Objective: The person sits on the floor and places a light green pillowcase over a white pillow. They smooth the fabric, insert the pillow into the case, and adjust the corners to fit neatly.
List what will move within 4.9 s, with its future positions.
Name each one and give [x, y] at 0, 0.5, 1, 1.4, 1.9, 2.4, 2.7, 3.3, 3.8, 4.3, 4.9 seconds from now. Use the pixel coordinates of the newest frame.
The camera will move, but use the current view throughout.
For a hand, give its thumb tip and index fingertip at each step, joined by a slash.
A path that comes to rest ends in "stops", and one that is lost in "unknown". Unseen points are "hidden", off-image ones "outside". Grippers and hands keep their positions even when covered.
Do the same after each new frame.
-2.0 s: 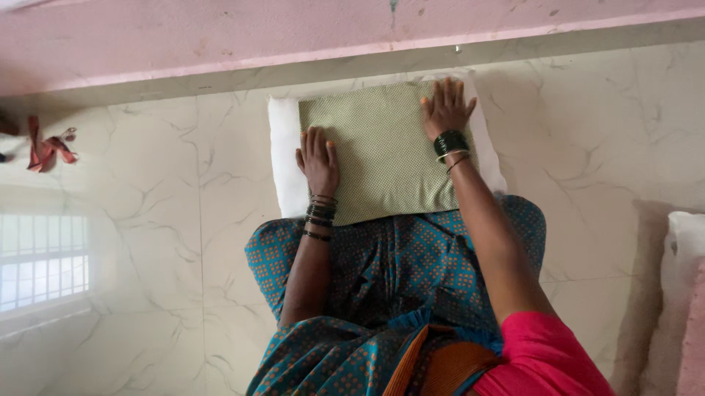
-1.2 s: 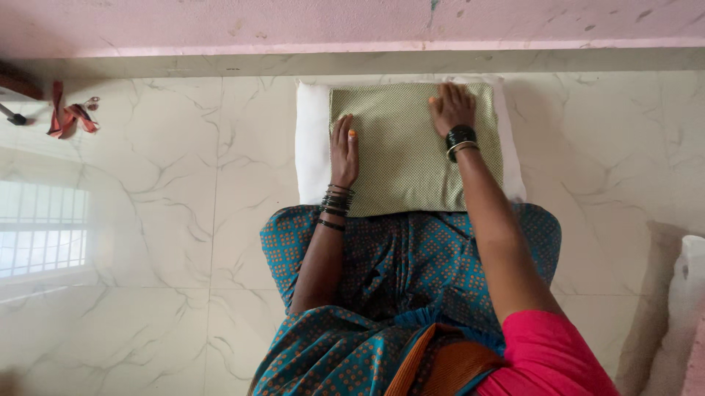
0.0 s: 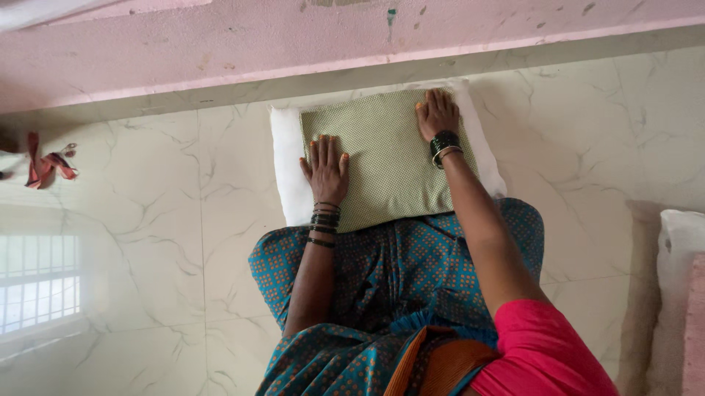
light green checked pillowcase: [391, 160] [394, 156] [396, 157] [389, 159] [388, 157] [387, 159] [386, 156] [386, 155] [380, 150] stops
left hand: [345, 155]/[330, 137] [344, 153]/[329, 136] [329, 150]/[314, 134] [337, 153]/[318, 137] [334, 157]/[314, 139] [333, 155]/[316, 139] [331, 156]/[315, 139] [379, 174]/[361, 144] [326, 215]/[307, 172] [323, 201]/[302, 184] [322, 191]/[300, 178]
right hand: [418, 105]/[428, 89] [353, 118]/[361, 96] [307, 137]/[304, 116] [420, 109]/[431, 90] [340, 167]/[346, 141] [404, 150]/[417, 127] [341, 193]/[343, 167] [450, 153]/[463, 136] [446, 154]/[463, 136] [370, 212]/[373, 208] [460, 170]/[470, 160]

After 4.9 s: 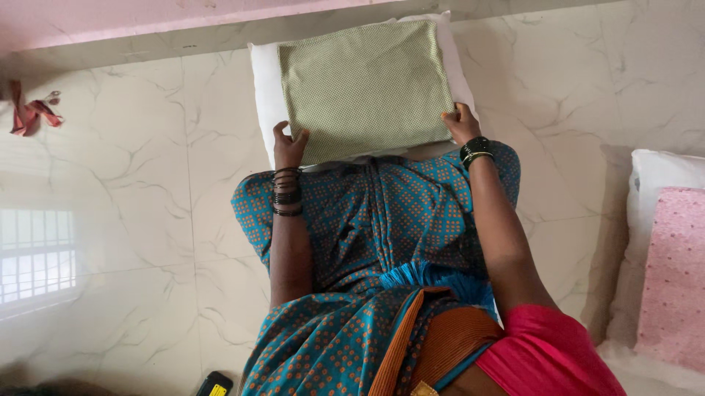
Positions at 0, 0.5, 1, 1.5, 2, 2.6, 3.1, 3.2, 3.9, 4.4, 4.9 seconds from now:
light green checked pillowcase: [366, 91] [367, 98] [363, 63] [360, 89] [364, 85] [363, 83] [361, 88] [365, 88] [468, 33] outside outside
white pillow: [365, 93] [365, 93] [365, 93] [365, 93] [365, 93] [365, 93] [359, 93] [361, 91] [467, 22] [691, 199] [701, 331]
left hand: [306, 136]/[285, 124] [301, 134]/[298, 115] [264, 83]/[256, 44] [286, 124]/[283, 105] [330, 111]/[316, 89] [334, 107]/[320, 86] [298, 94]/[264, 89] [297, 99]/[255, 104] [348, 39]/[308, 18] [617, 156]/[584, 107] [612, 255]/[636, 238]
right hand: [442, 114]/[452, 105] [444, 124]/[450, 99] [466, 56]/[468, 14] [446, 115]/[447, 93] [317, 96]/[319, 72] [387, 64]/[403, 45] [427, 86]/[461, 72] [430, 86]/[470, 78] [559, 60]/[563, 59] outside outside

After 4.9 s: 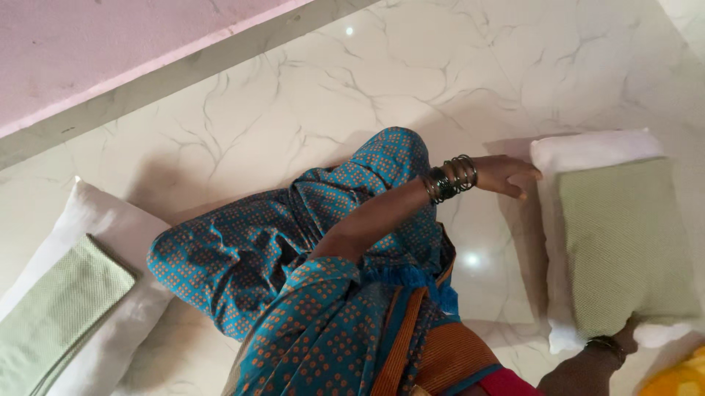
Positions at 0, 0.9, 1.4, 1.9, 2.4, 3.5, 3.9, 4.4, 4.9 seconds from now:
light green checked pillowcase: [626, 244] [560, 227] stops
white pillow: [619, 238] [373, 290] stops
white pillow: [68, 303] [68, 303] [70, 313] outside [174, 130] [261, 131] stops
light green checked pillowcase: [53, 314] [53, 314] [58, 324] outside [172, 125] [244, 133] [249, 157] [281, 142] [272, 141]
left hand: [522, 199]/[539, 175] [71, 284]/[53, 282] [36, 377]/outside outside [109, 185]/[79, 187] [220, 166]/[195, 161] [219, 164]/[190, 156] [227, 166]/[199, 154] [221, 169]/[209, 163]
right hand: [644, 309]/[627, 331] [227, 151]/[225, 147] [115, 247]/[151, 199] [111, 220]/[123, 184] [297, 92]/[309, 70] [306, 149]/[305, 147] [320, 167]/[320, 161] [374, 107]/[377, 101] [252, 128]/[253, 120]

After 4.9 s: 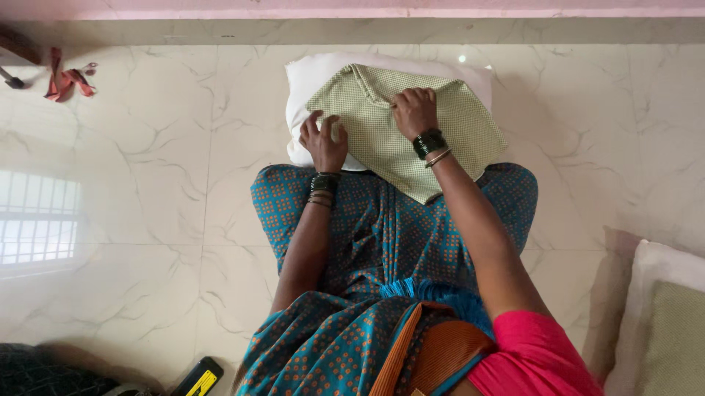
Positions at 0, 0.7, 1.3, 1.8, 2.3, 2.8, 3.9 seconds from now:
light green checked pillowcase: [405, 126] [404, 135] [405, 139] [404, 153] [430, 148] [366, 103] [360, 89]
left hand: [342, 129]/[336, 119] [380, 157]/[384, 154] [385, 169]/[388, 172] [371, 177]/[371, 179] [292, 165]/[308, 173] [304, 146]/[299, 142] [286, 118]/[278, 98]
right hand: [390, 106]/[396, 100] [390, 158]/[397, 138] [400, 162]/[401, 152] [463, 145]/[463, 139] [545, 16]/[550, 18] [399, 58]/[397, 43] [390, 126]/[392, 112]

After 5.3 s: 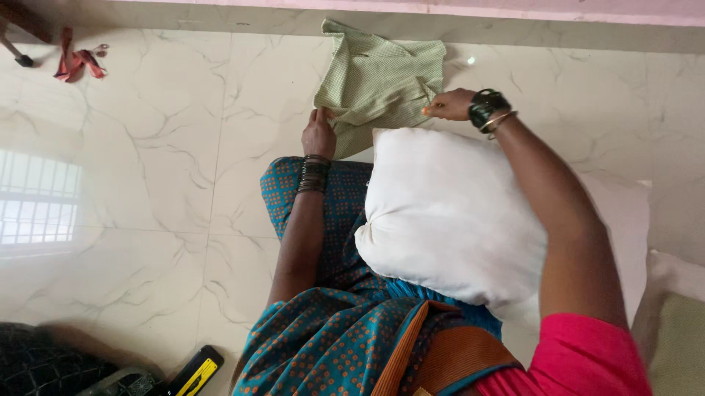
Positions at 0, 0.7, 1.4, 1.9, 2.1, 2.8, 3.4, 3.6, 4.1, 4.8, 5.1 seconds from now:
white pillow: [496, 225] [490, 240] [492, 248] [495, 228] [497, 229] [511, 216] [523, 226] [524, 224] [530, 191] [567, 216] [570, 219]
light green checked pillowcase: [380, 82] [385, 78] [393, 78] [401, 98] [404, 90] [394, 93] [394, 127] [395, 123] [393, 124] [371, 103] [381, 124]
left hand: [326, 122]/[330, 115] [351, 127]/[358, 116] [376, 161]/[394, 133] [359, 192]/[370, 175] [370, 184]/[372, 164] [385, 186]/[379, 160] [426, 212]/[423, 191] [425, 223]/[424, 208] [444, 225]/[442, 200] [413, 139]/[404, 125] [447, 178]/[453, 164]
right hand: [424, 116]/[433, 118] [396, 159]/[383, 146] [396, 152]/[385, 133] [456, 87]/[449, 77] [462, 94]/[463, 87] [406, 190]/[394, 176] [411, 186]/[398, 162] [460, 147]/[449, 141] [497, 98]/[513, 67] [421, 199]/[402, 167] [430, 188]/[438, 170]

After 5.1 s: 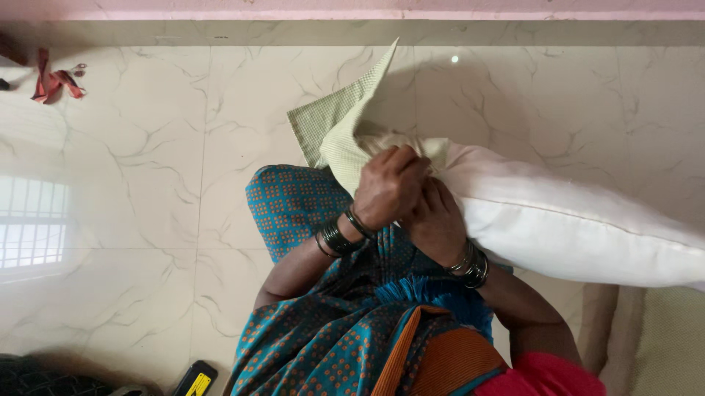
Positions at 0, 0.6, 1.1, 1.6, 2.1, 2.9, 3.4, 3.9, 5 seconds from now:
white pillow: [545, 217] [501, 200] [487, 208] [465, 185] [411, 197] [466, 200] [453, 208] [459, 213] [457, 195]
light green checked pillowcase: [355, 134] [387, 143] [376, 143] [371, 133] [352, 79] [409, 107] [385, 108] [392, 128] [396, 129]
left hand: [423, 184]/[427, 170] [433, 184]/[431, 174] [412, 176]/[409, 156] [398, 189]/[397, 180] [380, 84]/[370, 70] [373, 152]/[368, 145] [349, 154]/[357, 159] [410, 188]/[409, 191] [406, 216]/[397, 220]
right hand: [408, 194]/[415, 175] [381, 204]/[374, 191] [528, 235]/[521, 209] [544, 153]/[547, 133] [469, 242]/[460, 239] [443, 282]/[419, 273] [376, 178]/[368, 162] [376, 167]/[378, 152] [477, 134]/[484, 118]

